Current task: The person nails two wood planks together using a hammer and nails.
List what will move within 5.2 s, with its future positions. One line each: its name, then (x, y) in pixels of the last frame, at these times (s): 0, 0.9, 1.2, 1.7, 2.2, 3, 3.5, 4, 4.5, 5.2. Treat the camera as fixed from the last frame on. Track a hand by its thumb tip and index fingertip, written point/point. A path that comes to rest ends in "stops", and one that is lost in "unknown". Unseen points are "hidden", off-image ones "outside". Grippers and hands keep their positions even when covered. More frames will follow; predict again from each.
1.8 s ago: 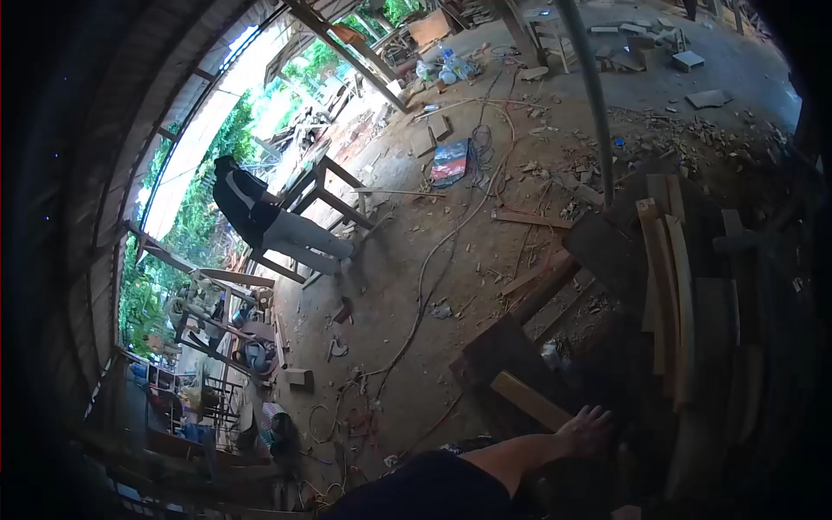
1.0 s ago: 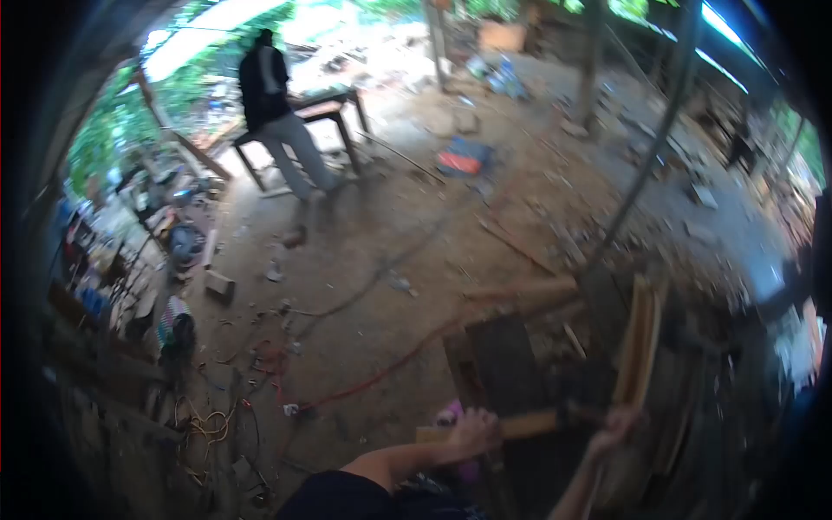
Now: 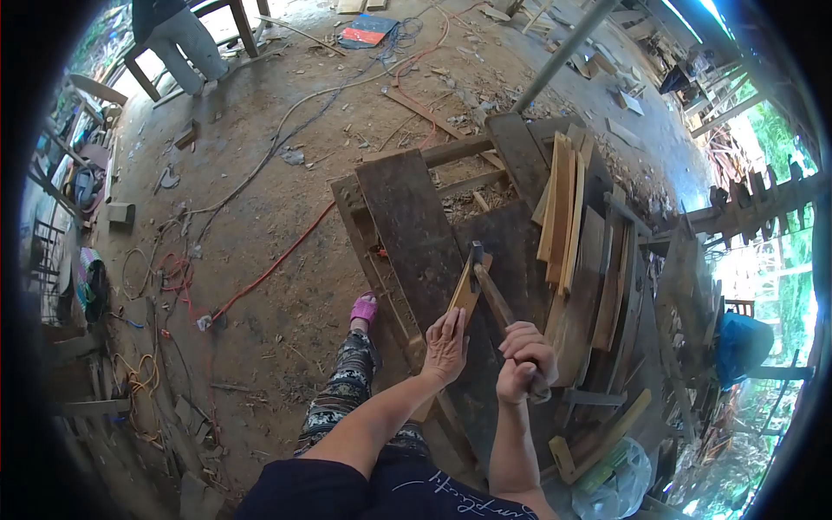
claw hammer with wooden handle: (502, 312) (531, 293) (531, 276) (530, 265) (558, 289) (538, 290) (587, 252) (558, 171) (545, 224) (576, 490)
light wooden slat: (452, 325) (460, 329) (460, 330) (478, 311) (462, 330) (469, 322) (483, 303) (462, 335) (476, 333) (475, 348)
left hand: (468, 343)/(465, 316) (473, 346)/(472, 316) (475, 345)/(477, 316) (474, 299)/(481, 312) (482, 334)/(484, 309) (487, 346)/(498, 320) (550, 337)/(551, 326) (482, 337)/(488, 307) (488, 325)/(482, 296) (489, 455)/(483, 456)
right hand: (531, 370)/(521, 354) (560, 310)/(552, 321) (556, 292)/(550, 303) (523, 269)/(522, 276) (578, 325)/(574, 329) (533, 342)/(538, 342) (586, 280)/(591, 282) (564, 142)/(567, 155) (618, 200)/(618, 214) (631, 495)/(622, 503)

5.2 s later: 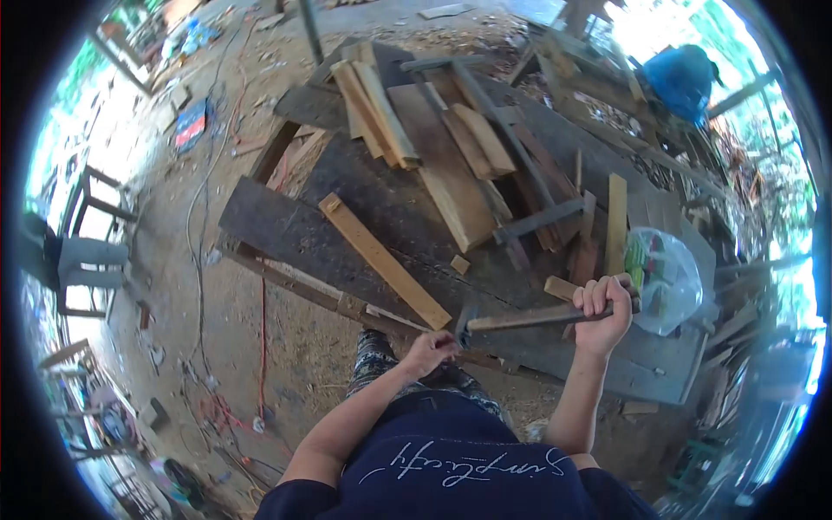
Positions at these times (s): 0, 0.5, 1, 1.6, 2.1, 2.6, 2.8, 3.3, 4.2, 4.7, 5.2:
claw hammer with wooden handle: (536, 317) (640, 385) (698, 443) (665, 403) (641, 386) (607, 386) (610, 377) (547, 349) (571, 374) (640, 373) (633, 371)
light wooden slat: (383, 263) (383, 263) (383, 263) (383, 263) (383, 263) (383, 263) (383, 263) (379, 265) (378, 272) (413, 277) (459, 244)
left hand: (456, 342)/(455, 346) (507, 358)/(503, 364) (552, 369)/(545, 370) (527, 338)/(525, 340) (528, 285)/(526, 288) (442, 342)/(439, 338) (423, 309)/(402, 302) (418, 303)/(376, 291) (401, 290)/(402, 289) (443, 306)/(441, 304) (479, 331)/(478, 294)
right hand: (618, 279)/(616, 296) (669, 365)/(662, 375) (685, 421)/(677, 428) (648, 394)/(646, 399) (647, 398)/(640, 402) (645, 387)/(635, 391) (644, 375)/(633, 380) (602, 352)/(598, 361) (527, 399)/(532, 402) (593, 363)/(598, 372) (494, 337)/(498, 321)

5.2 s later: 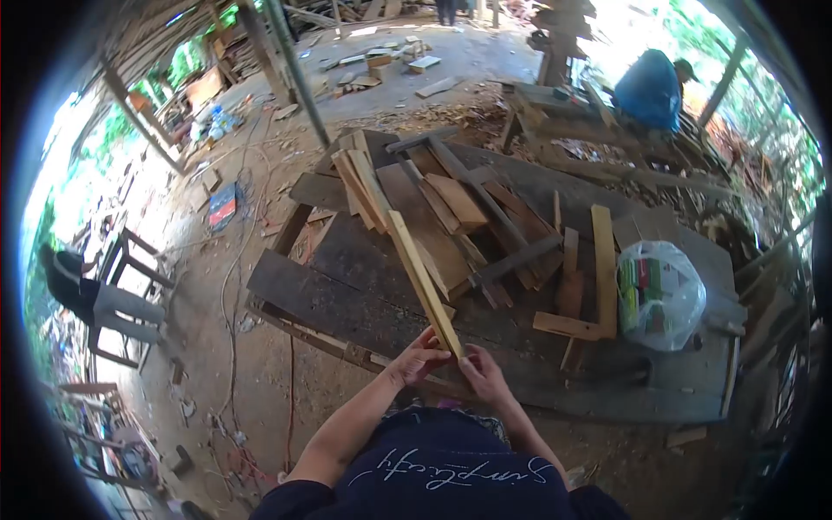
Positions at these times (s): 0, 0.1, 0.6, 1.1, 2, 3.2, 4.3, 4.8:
light wooden slat: (424, 283) (420, 283) (395, 291) (360, 292) (353, 215) (342, 212) stops
pair of light wooden slats: (364, 186) (364, 186) (364, 186) (364, 186) (364, 186) (364, 186) (355, 193) (342, 212)
small wooden block: (447, 312) (447, 312) (447, 312) (447, 312) (447, 312) (484, 285) hidden hidden
left hand: (445, 355)/(446, 325) (445, 351)/(445, 323) (384, 292)/(396, 291) (360, 293)/(367, 295) (354, 223)/(350, 218) (371, 322)/(373, 321) (328, 246)/(336, 251) (343, 206)/(352, 217)
right hand: (466, 363)/(473, 351) (448, 361)/(457, 344) (441, 367)/(449, 348) (385, 321)/(379, 339) (434, 307)/(452, 299) (477, 280)/(483, 280) (358, 220)/(365, 222) (344, 242)/(352, 248)

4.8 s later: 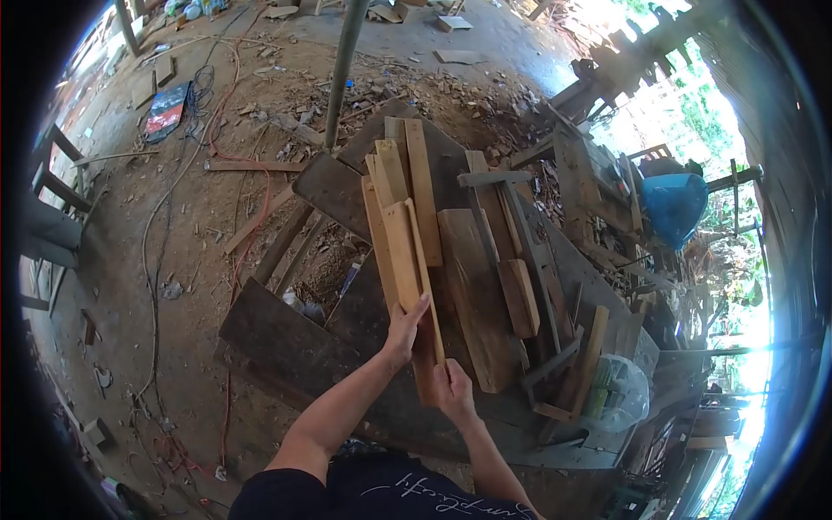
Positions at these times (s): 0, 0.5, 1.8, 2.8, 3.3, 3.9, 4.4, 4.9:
pair of light wooden slats: (416, 299) (363, 308) (325, 334) (405, 268) (399, 266) (399, 241) stops
wooden slat with one rough face: (422, 188) (422, 188) (422, 188) (494, 305) (489, 355) (497, 347) (443, 323) (422, 308)
left hand: (425, 297)/(422, 303) (367, 311)/(366, 306) (332, 344)/(324, 333) (428, 276)/(407, 264) (402, 263)/(405, 262) (431, 264)/(410, 243) (451, 296)/(461, 296) (425, 292)/(447, 282)
right hand: (436, 369)/(443, 376) (408, 363)/(413, 361) (416, 209)/(432, 187) (517, 324)/(498, 310) (494, 390)/(498, 364) (517, 371)/(500, 352) (487, 362)/(473, 345) (450, 409)/(437, 404)

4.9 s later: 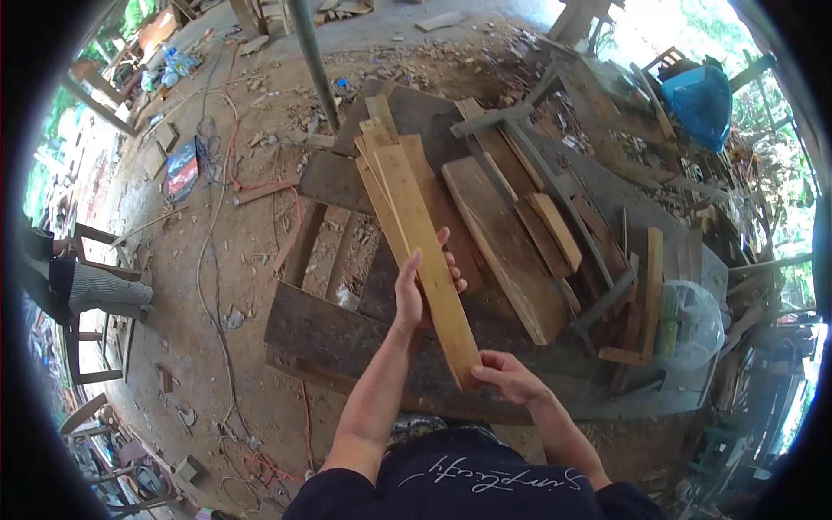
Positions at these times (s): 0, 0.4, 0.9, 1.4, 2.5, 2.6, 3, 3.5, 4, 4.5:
wooden slat with one rough face: (428, 266) (437, 260) (422, 273) (454, 307) (545, 383) (537, 388) (504, 399) (487, 402) (477, 401) (516, 403)
left hand: (413, 247)/(442, 233) (423, 253)/(448, 239) (412, 258)/(423, 247) (432, 295)/(459, 271) (556, 395)/(554, 382) (547, 402)/(545, 388) (514, 413)/(510, 401) (496, 415)/(493, 403) (488, 412)/(483, 400) (521, 420)/(517, 405)
right hand: (475, 369)/(465, 365) (466, 386)/(456, 372) (465, 382)/(478, 368) (503, 409)/(508, 403) (595, 379)/(599, 375) (598, 370)/(604, 366) (590, 360)/(594, 354) (596, 351)/(599, 345) (610, 368)/(616, 367) (628, 350)/(619, 356)

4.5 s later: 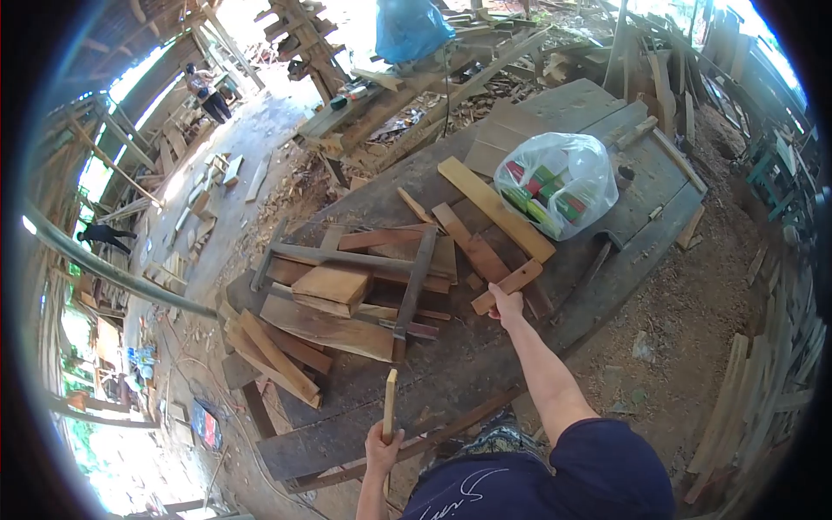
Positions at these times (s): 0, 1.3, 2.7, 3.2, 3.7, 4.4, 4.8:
claw hammer with wooden handle: (595, 265) (595, 265) (595, 265) (595, 265) (594, 262) (587, 198) (401, 387)
wooden slat with one rough face: (389, 422) (380, 436) (326, 457) (336, 435) (331, 446) (300, 447) (303, 446)
short orange-brown wood piece: (507, 286) (486, 248) stops
left hand: (402, 432)/(391, 423) (397, 448)/(388, 435) (343, 453)/(323, 437) (295, 429)/(281, 427) (285, 470)/(286, 463) (289, 434)/(287, 427) (307, 442)/(301, 440)
right hand: (491, 282)/(501, 292) (373, 405)/(371, 408) (381, 445)/(371, 427) (565, 319)/(576, 312) (573, 278)/(587, 278) (570, 236)/(569, 232) (399, 395)/(399, 391)

